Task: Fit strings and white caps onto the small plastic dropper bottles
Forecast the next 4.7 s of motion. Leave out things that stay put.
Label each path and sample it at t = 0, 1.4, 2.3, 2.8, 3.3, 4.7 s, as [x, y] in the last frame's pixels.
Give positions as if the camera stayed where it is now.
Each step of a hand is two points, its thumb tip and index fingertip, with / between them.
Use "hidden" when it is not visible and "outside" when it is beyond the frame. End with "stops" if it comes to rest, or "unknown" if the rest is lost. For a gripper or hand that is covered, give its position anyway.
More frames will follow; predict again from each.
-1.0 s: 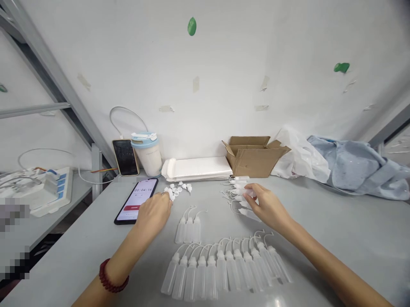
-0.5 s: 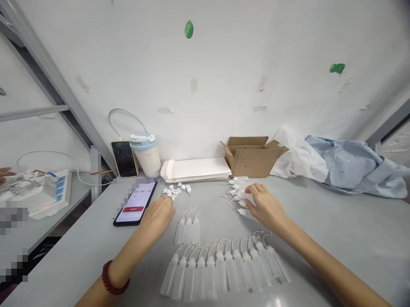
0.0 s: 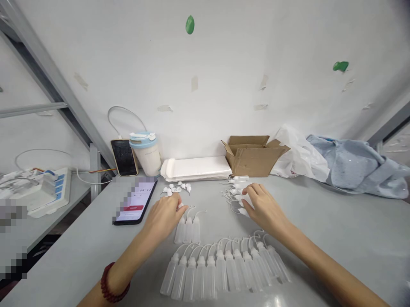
small clear dropper bottle with string: [195, 230] [229, 218] [226, 233] [228, 230] [228, 230] [224, 220]
white needle-tip cap: [180, 205] [205, 215] [216, 231] [220, 227] [221, 227] [213, 220]
left hand: [183, 205]/[179, 209] [209, 217]/[211, 216] [218, 232]/[219, 240] [221, 223]/[220, 241] [220, 225]/[218, 242] [216, 219]/[215, 229]
right hand: [246, 198]/[242, 197] [225, 221]/[225, 222] [225, 231]/[228, 232] [226, 225]/[230, 229] [227, 225]/[230, 226] [226, 223]/[220, 222]

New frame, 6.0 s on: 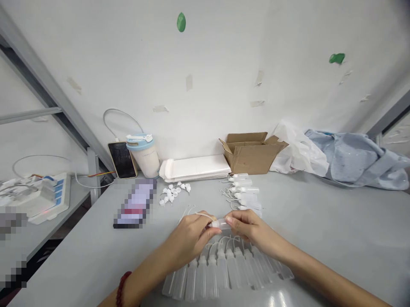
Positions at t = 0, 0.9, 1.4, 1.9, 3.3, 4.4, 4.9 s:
small clear dropper bottle with string: hidden [188, 231] [188, 231] [188, 232] [222, 226] stops
white needle-tip cap: hidden hidden hidden [185, 198] [211, 222] stops
left hand: [218, 228]/[218, 231] [166, 210]/[176, 210] [174, 205]/[177, 209] [187, 199]/[187, 202] [213, 224]/[215, 222] [212, 212]/[212, 232] [213, 216]/[213, 233]
right hand: [225, 217]/[236, 233] [247, 190]/[246, 185] [214, 231]/[202, 222] [191, 233]/[194, 239] [222, 226]/[225, 224] [222, 216]/[224, 220] [222, 216]/[224, 221]

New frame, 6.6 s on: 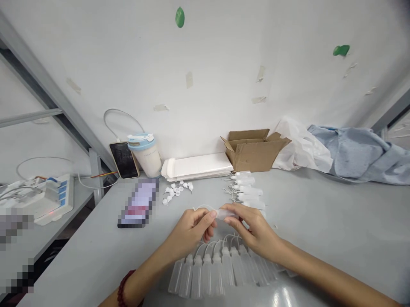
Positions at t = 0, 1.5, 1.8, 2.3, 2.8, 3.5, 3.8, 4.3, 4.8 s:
small clear dropper bottle with string: hidden [184, 229] [184, 229] [214, 233] [222, 234] [224, 224] [224, 221] [226, 235] [227, 229]
white needle-tip cap: hidden hidden hidden [207, 221] [211, 217] [205, 220] [203, 221] [199, 223] [197, 223]
left hand: [215, 211]/[215, 230] [166, 203]/[170, 206] [184, 212]/[177, 225] [210, 213]/[206, 222] [215, 210]/[213, 221] [205, 211]/[208, 221] [209, 219]/[210, 226] [214, 216]/[217, 223] [215, 215]/[221, 220]
right hand: [226, 217]/[218, 215] [245, 182]/[242, 177] [231, 205]/[225, 202] [221, 232]/[207, 229] [222, 231]/[211, 230] [224, 226]/[215, 208] [230, 222]/[216, 207] [224, 230]/[214, 214] [224, 222]/[218, 214]

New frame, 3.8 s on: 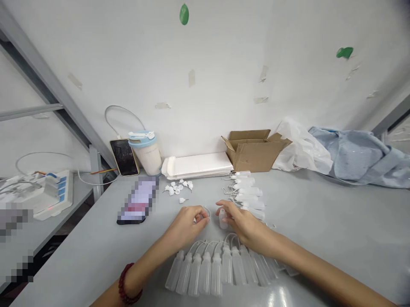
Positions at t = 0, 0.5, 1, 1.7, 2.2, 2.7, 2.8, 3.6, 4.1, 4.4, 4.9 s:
small clear dropper bottle with string: [224, 220] [225, 234] [226, 228] [228, 226] [227, 224] [227, 224] [227, 224] [227, 225] [231, 230] [229, 226] [221, 214]
white needle-tip cap: [202, 219] [198, 222] [197, 221] [217, 220] [213, 213] [213, 214] [213, 214] [214, 217] [217, 220] [214, 218] [209, 211]
left hand: [209, 218]/[209, 225] [214, 214]/[216, 222] [215, 213]/[221, 219] [222, 217]/[221, 219] [214, 208]/[215, 213] [214, 210]/[211, 204] [215, 207]/[210, 203] [218, 213]/[215, 221] [223, 225]/[224, 223] [222, 221]/[222, 225] [219, 217]/[219, 214]
right hand: [229, 221]/[216, 206] [223, 228]/[214, 213] [223, 221]/[218, 213] [225, 225]/[218, 208] [222, 219]/[221, 218] [222, 214]/[220, 218] [222, 216]/[219, 219] [222, 218]/[219, 220] [224, 219]/[226, 214] [223, 216]/[223, 214] [226, 211]/[222, 217]

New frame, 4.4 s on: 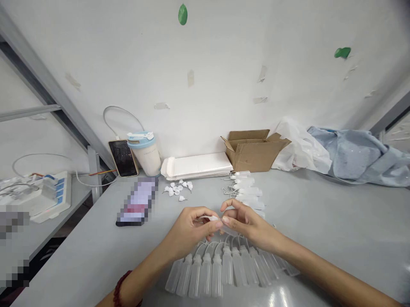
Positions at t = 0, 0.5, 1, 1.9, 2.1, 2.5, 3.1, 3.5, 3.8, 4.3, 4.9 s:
small clear dropper bottle with string: [229, 227] [221, 215] [222, 212] [222, 213] [222, 213] [223, 212] [246, 175] [244, 175] [244, 175] hidden hidden
small clear dropper bottle with string: [291, 269] [291, 269] [291, 269] [291, 269] [291, 269] [291, 269] [291, 269] [291, 269] [291, 269] [285, 252] [280, 236]
white needle-tip cap: [214, 219] [209, 212] [212, 212] [214, 215] [214, 216] [214, 215] hidden hidden hidden hidden hidden
white needle-tip cap: [181, 199] [181, 199] [181, 199] [181, 199] [181, 199] [181, 199] [181, 199] [183, 201] [186, 204] [189, 208] [193, 206]
left hand: [223, 222]/[222, 226] [219, 217]/[219, 215] [215, 212]/[215, 226] [214, 215]/[213, 228] [215, 219]/[216, 222] [214, 218]/[217, 218] [178, 201]/[186, 198] [180, 203]/[188, 203] [181, 204]/[186, 206] [188, 206]/[190, 210] [195, 205]/[195, 210]
right hand: [223, 217]/[223, 215] [226, 212]/[222, 218] [228, 210]/[223, 215] [230, 207]/[226, 217] [229, 205]/[228, 218] [229, 204]/[228, 216] [254, 173]/[247, 171] [252, 175]/[244, 173] [252, 183]/[253, 190] unknown

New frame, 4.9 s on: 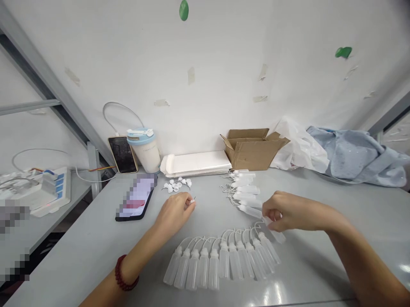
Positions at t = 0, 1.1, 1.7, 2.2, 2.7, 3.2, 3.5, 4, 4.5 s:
small clear dropper bottle with string: [275, 230] [227, 218] [228, 210] [226, 213] [225, 216] [225, 213] [224, 211] [222, 214] [224, 216]
white needle-tip cap: [192, 201] [216, 210] [216, 209] [216, 213] [216, 216] [215, 212] [214, 211] [214, 214] [217, 217]
left hand: [193, 202]/[193, 206] [215, 211]/[217, 211] [216, 210]/[217, 212] [218, 213]/[220, 217] [218, 218]/[222, 218] [217, 214]/[218, 216] [217, 212]/[220, 219] [217, 217]/[218, 227] [216, 221]/[222, 222]
right hand: [274, 225]/[276, 229] [225, 221]/[219, 216] [229, 214]/[220, 205] [228, 213]/[222, 208] [227, 209]/[222, 210] [228, 212]/[222, 216] [229, 214]/[223, 213] [228, 211]/[229, 223] [228, 207]/[240, 225]

